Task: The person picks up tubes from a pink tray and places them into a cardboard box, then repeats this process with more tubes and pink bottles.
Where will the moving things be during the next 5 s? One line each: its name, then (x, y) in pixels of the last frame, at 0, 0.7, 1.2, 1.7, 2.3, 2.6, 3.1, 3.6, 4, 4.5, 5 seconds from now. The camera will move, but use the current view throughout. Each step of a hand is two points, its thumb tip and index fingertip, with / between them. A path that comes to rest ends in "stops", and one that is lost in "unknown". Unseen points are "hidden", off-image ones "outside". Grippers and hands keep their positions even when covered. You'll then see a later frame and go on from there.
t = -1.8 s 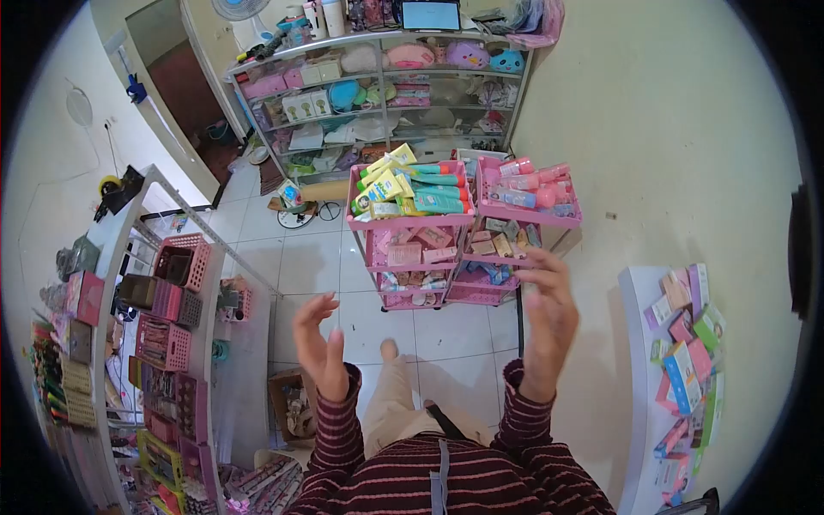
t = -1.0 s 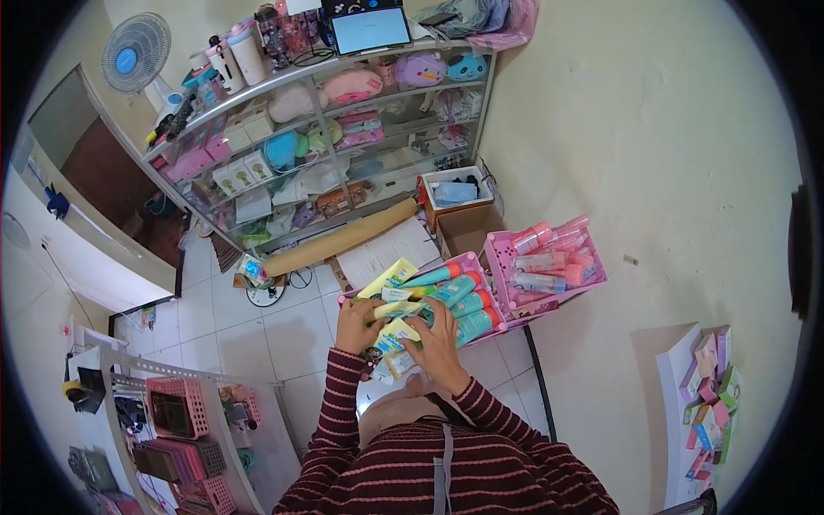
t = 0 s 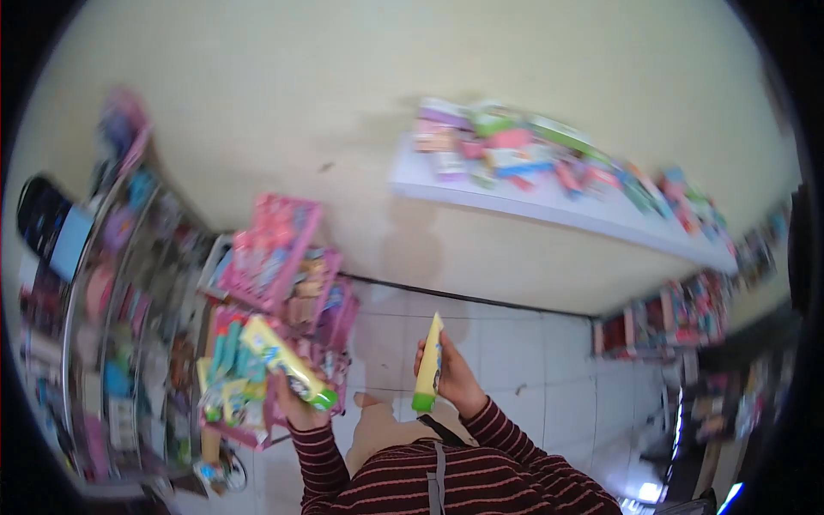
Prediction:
yellow tube with green cap: (288, 364) (661, 399) (705, 401) (712, 416) (719, 438) (739, 447) hidden (715, 482) (712, 487) (712, 487) hidden
yellow tube with green cap: (429, 364) (654, 438) (696, 429) (705, 450) (721, 465) hidden hidden hidden hidden hidden hidden
left hand: (276, 374)/(299, 361) (643, 398)/(640, 405) (693, 400)/(687, 408) (705, 413)/(700, 419) (715, 437)/(711, 442) (735, 447)/(732, 450) unknown
right hand: (450, 331)/(427, 339) (645, 439)/(644, 428) (683, 437)/(684, 426) (692, 457)/(695, 446) (709, 472)/(711, 466) unknown

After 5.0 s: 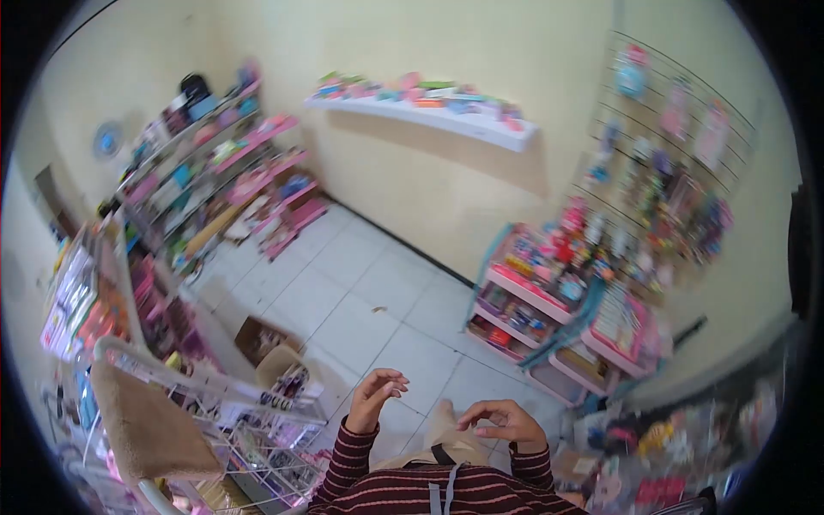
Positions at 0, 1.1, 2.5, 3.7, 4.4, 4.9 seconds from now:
white tube with blue cap: hidden hidden (223, 154) (226, 137) (299, 192) (366, 233)
yellow tube with green cap: hidden hidden (222, 148) (263, 137) (276, 214) (340, 256)
left hand: (393, 388)/(401, 377) (216, 227)/(219, 226) (216, 160)/(214, 161) (223, 134)/(226, 132) (309, 189)/(305, 193) (381, 233)/(374, 240)
right hand: (476, 436)/(463, 424) (271, 186)/(269, 190) (235, 146)/(236, 144) (273, 129)/(268, 130) (284, 213)/(284, 208) (343, 258)/(347, 246)

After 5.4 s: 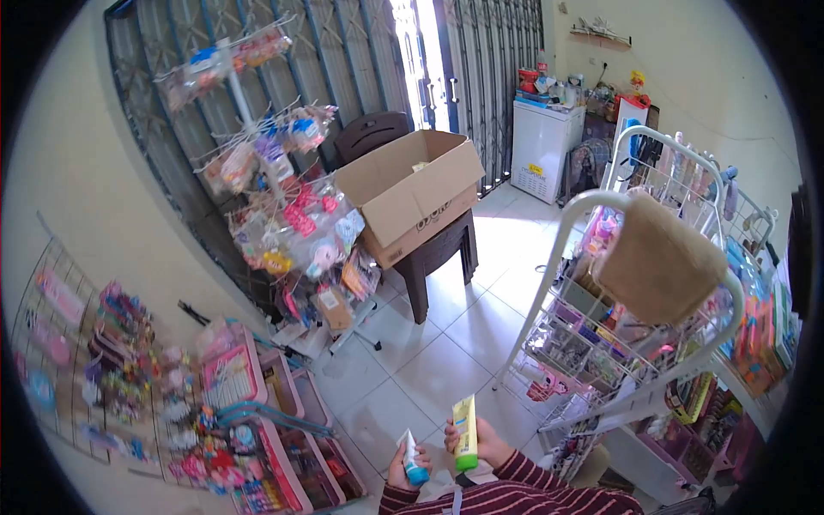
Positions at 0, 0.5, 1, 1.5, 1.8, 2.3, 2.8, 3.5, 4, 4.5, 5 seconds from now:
white tube with blue cap: (412, 458) (371, 313) (388, 187) (418, 145) (428, 169) (421, 148) hidden hidden hidden hidden hidden
yellow tube with green cap: (465, 433) (409, 298) (434, 203) (435, 144) (436, 162) (434, 169) (434, 169) hidden hidden hidden hidden
left hand: (399, 441)/(411, 437) (361, 302)/(370, 295) (383, 182)/(393, 180) (415, 140)/(415, 145) (427, 165)/(424, 170) (416, 149)/(417, 154) (355, 199)/(358, 198) (491, 484)/(480, 490) outside unknown
right hand: (462, 413)/(450, 421) (407, 274)/(393, 280) (442, 179)/(432, 182) (427, 131)/(430, 131) (436, 151)/(435, 152) (429, 135)/(427, 135) (383, 188)/(378, 195) (337, 459)/(344, 471) outside unknown

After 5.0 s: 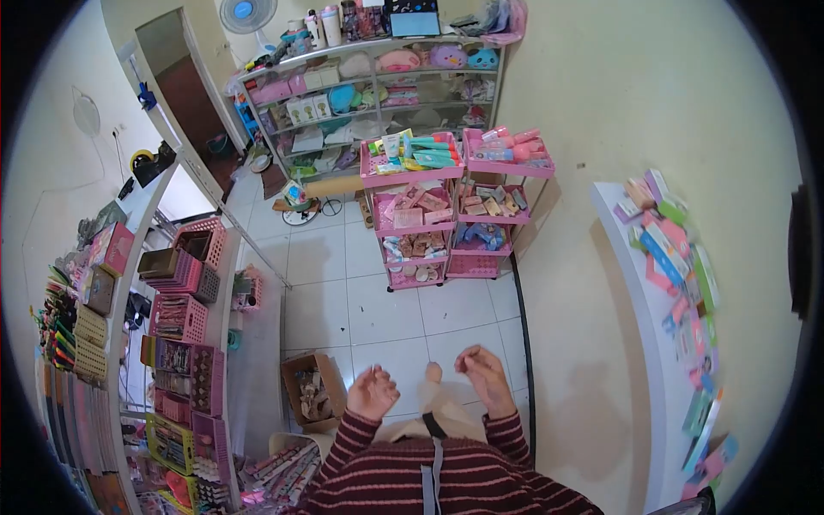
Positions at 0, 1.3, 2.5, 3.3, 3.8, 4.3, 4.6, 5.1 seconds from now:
white tube with teal cap: hidden (397, 139) outside outside hidden hidden hidden hidden
light blue tube with white cap: hidden (400, 135) outside outside hidden hidden hidden hidden
left hand: (369, 368)/(376, 368) (397, 156)/(398, 149) outside outside unknown
right hand: (469, 360)/(465, 359) (403, 153)/(411, 145) outside outside unknown

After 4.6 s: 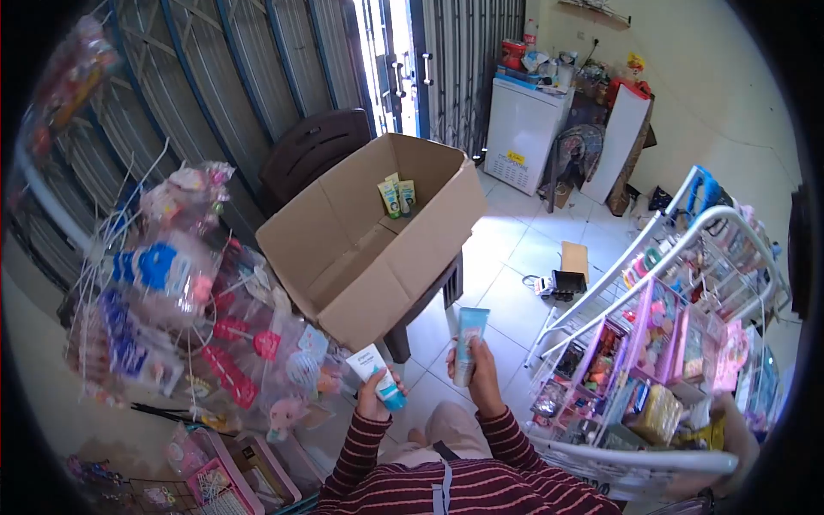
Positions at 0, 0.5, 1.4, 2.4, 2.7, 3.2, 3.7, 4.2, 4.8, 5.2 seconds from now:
white tube with teal cap: (376, 377) (389, 183) (404, 209) (378, 181) hidden hidden hidden hidden hidden hidden
light blue tube with white cap: (469, 345) (443, 150) (411, 193) (385, 172) hidden hidden hidden hidden hidden hidden
left hand: (381, 373)/(389, 369) (385, 200)/(402, 208) (412, 218)/(400, 215) (368, 505)/(369, 489) outside outside outside unknown
right hand: (477, 342)/(457, 344) (440, 173)/(438, 174) (413, 195)/(415, 196) (377, 441)/(383, 464) outside outside unknown

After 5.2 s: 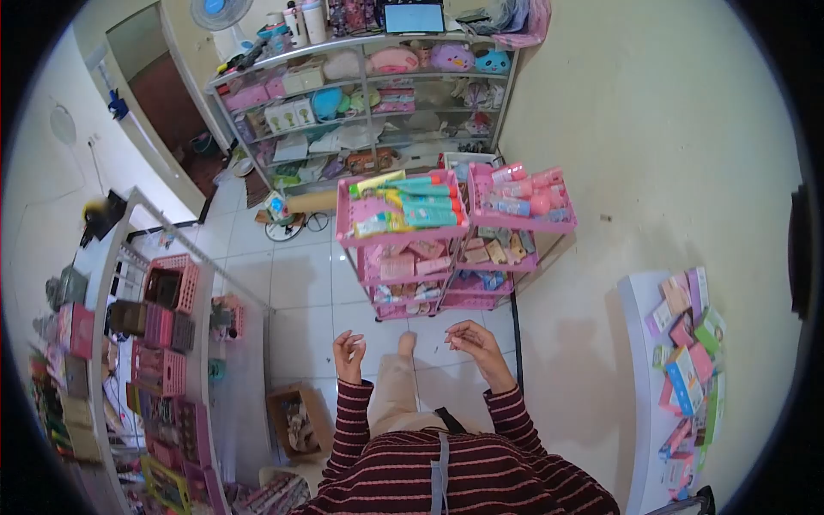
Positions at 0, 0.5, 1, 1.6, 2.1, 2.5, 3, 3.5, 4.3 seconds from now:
gold and white tube: (371, 225) (371, 225) (372, 215) (480, 240) outside outside outside hidden hidden
teal tube with orange cap: (431, 218) (429, 214) (436, 193) (533, 376) outside outside outside hidden hidden
left hand: (364, 344)/(349, 331) (374, 246)/(365, 223) (374, 226)/(365, 218) (475, 206)/(490, 216) outside outside outside unknown
right hand: (456, 342)/(452, 332) (430, 233)/(432, 208) (432, 215)/(432, 198) (552, 370)/(537, 357) outside outside outside unknown

